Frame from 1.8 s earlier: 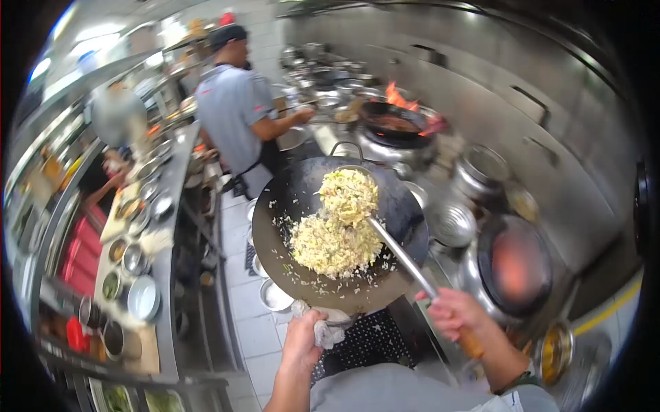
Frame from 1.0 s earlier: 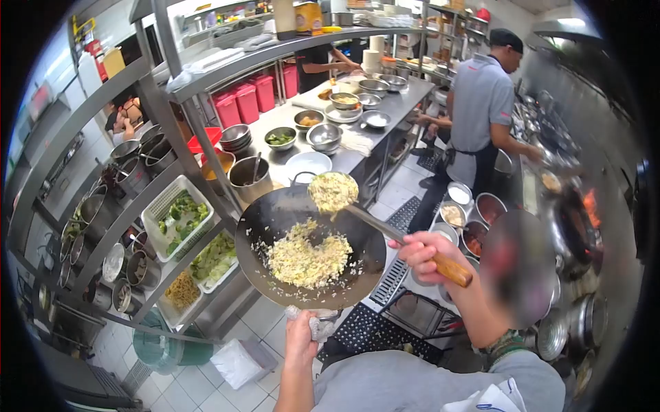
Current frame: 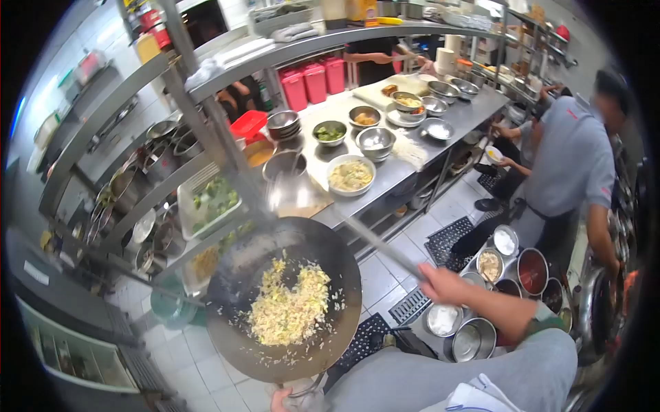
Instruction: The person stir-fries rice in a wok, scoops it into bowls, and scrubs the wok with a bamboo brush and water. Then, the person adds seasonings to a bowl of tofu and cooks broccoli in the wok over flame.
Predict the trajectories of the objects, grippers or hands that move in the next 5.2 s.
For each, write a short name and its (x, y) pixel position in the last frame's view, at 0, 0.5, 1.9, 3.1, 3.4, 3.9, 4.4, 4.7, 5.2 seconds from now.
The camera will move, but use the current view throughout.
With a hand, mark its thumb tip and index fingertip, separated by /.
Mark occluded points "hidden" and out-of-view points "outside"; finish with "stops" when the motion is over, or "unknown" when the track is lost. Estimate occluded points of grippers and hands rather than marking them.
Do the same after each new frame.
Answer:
black steel wok: (284, 299) (229, 325) (307, 274) (235, 293) (245, 325) (265, 335) (284, 326) (303, 267) (302, 177)
steel ladle with wooden handle: (366, 237) (265, 305) (376, 205) (289, 298) (294, 292) (301, 340) (380, 242) (341, 250) (351, 189)
grey cloth: (307, 398) (272, 410) (319, 355) (270, 359) (282, 401) (285, 399) outside (294, 350) (278, 253)
left hand: (288, 387)/(288, 369) (262, 407)/(263, 395) (310, 342)/(318, 336) (257, 355)/(267, 347) (270, 393)/(272, 384) (273, 393)/(279, 386) (286, 406)/(289, 397) (285, 340)/(292, 335) (275, 238)/(280, 237)
right hand: (423, 287)/(418, 270) (343, 355)/(332, 341) (391, 237)/(393, 236) (357, 334)/(347, 321) (355, 337)/(350, 328) (350, 355)/(342, 357) (404, 282)/(408, 269) (396, 295)/(387, 268) (400, 249)/(390, 219)

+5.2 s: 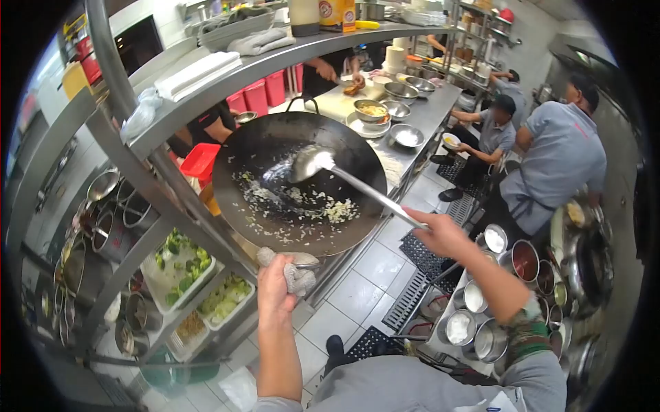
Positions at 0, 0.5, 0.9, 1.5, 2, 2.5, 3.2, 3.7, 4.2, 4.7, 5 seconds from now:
black steel wok: (299, 183) (247, 143) (433, 214) outside hidden hidden hidden hidden hidden hidden hidden
steel ladle with wooden handle: (359, 186) (390, 206) (440, 277) hidden hidden hidden hidden hidden hidden hidden hidden
grey cloth: (295, 272) (259, 209) (358, 305) outside outside outside (535, 390) (522, 394) stops
left hand: (288, 256)/(292, 254) (250, 194)/(245, 186) (360, 285)/(370, 287) outside unknown
right hand: (421, 236)/(405, 209) (428, 264)/(424, 232) (443, 349)/(453, 337) unknown

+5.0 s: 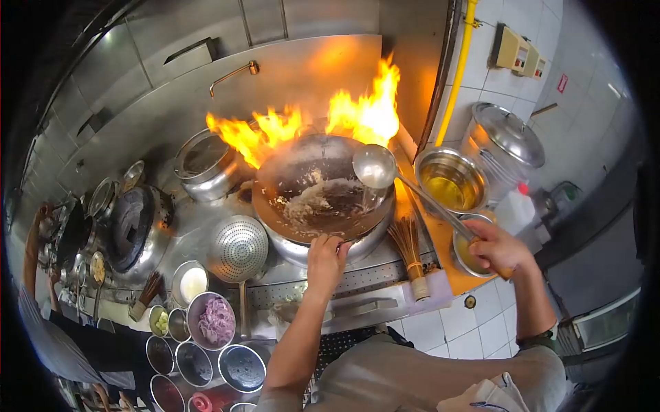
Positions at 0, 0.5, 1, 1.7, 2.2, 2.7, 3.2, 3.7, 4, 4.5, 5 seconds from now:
steel ladle with wooden handle: (428, 201) (272, 127) (216, 152) (308, 158) (348, 230) (305, 226) (300, 236) (300, 236) (300, 236) (305, 223) (308, 214)
bamboo wok brush: (410, 257) (410, 257) (410, 257) (410, 257) (410, 257) (410, 252) (409, 253) (428, 263) (451, 215) (333, 177) (342, 168)
left hand: (348, 247)/(342, 244) (339, 291)/(318, 268) (278, 394)/(262, 388) (284, 372)/(272, 359) (346, 240)/(374, 241) (299, 243)/(301, 250) (363, 356)/(354, 352) (366, 335)/(359, 322) (370, 333)/(363, 322) (304, 271)/(289, 248) (283, 246)/(279, 247)
right hand: (474, 252)/(462, 230) (294, 152)/(294, 150) (217, 150)/(221, 149) (350, 147)/(331, 150) (388, 253)/(365, 257) (410, 294)/(425, 270) (410, 291)/(421, 261) (450, 265)/(445, 268) (494, 236)/(469, 238) (368, 189)/(362, 176) (369, 189)/(364, 185)

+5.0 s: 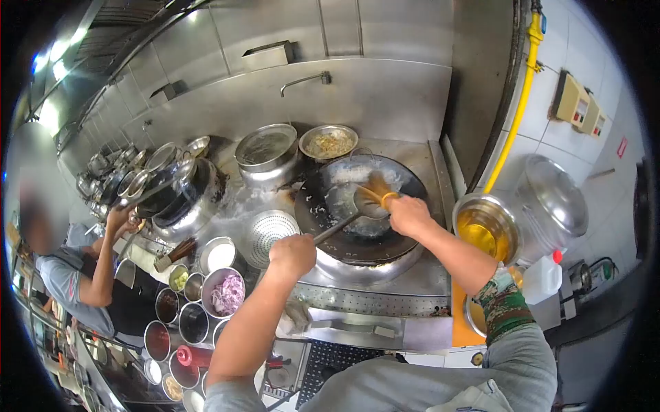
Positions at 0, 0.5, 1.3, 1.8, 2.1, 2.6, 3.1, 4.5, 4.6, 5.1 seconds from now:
steel ladle with wooden handle: (338, 226) (324, 232) (313, 202) (420, 221) (468, 226) (491, 218) stops
grey cloth: (295, 317) (295, 317) (295, 317) (295, 317) (295, 317) (295, 317) (295, 317) (288, 320) (299, 310) (351, 277)
bamboo wok brush: (382, 194) (410, 169) (436, 185) (518, 151) (459, 143) (366, 203) (375, 182) (385, 225) (379, 238) (349, 226)
left hand: (306, 246)/(303, 246) (280, 276)/(275, 270) (294, 277)/(286, 277) (410, 305)/(404, 294) (477, 283)/(466, 284) (406, 320)/(406, 299) (280, 325)/(272, 319) (265, 312)/(289, 305) (277, 297)/(301, 292) (342, 250)/(359, 258)
right hand: (399, 218)/(396, 214) (434, 198)/(433, 184) (448, 215)/(445, 199) (530, 194)/(525, 177) (493, 194)/(489, 167) (393, 206)/(388, 205) (399, 200)/(395, 185) (423, 234)/(415, 220) (415, 247)/(407, 234) (377, 241)/(369, 228)

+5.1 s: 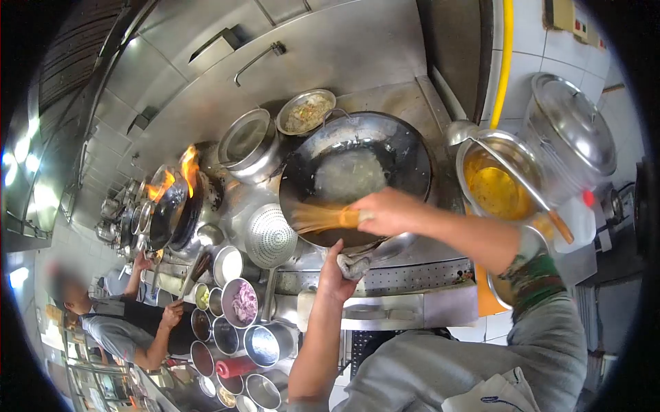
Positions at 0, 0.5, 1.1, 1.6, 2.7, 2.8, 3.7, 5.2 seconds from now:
black steel wok: (356, 180) (356, 180) (355, 184) (287, 156) (237, 100) (236, 102) (281, 121) hidden
grey cloth: (353, 265) (355, 264) (341, 275) (273, 225) (228, 118) (223, 120) (289, 181) hidden
bamboo wok brush: (330, 217) (404, 185) (373, 149) (454, 194) (450, 255) (449, 255) (444, 263) hidden
left hand: (335, 239)/(357, 242) (346, 244)/(358, 241) (336, 261)/(349, 253) (266, 208)/(272, 208) (238, 117)/(223, 124) (233, 119)/(221, 127) (272, 168)/(284, 168) outside
right hand: (366, 226)/(356, 211) (434, 191)/(431, 191) (400, 169)/(398, 148) (494, 256)/(502, 222) (446, 305)/(462, 280) (444, 305)/(461, 281) (448, 311)/(463, 283) unknown

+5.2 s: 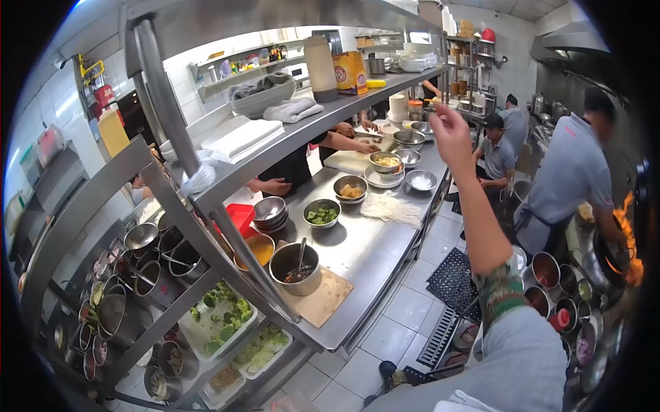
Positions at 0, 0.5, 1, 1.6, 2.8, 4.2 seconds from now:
grey cloth: hidden hidden hidden (421, 389) (574, 396) hidden
yellow gas lighter: (375, 83) (415, 75) (447, 71) hidden hidden hidden

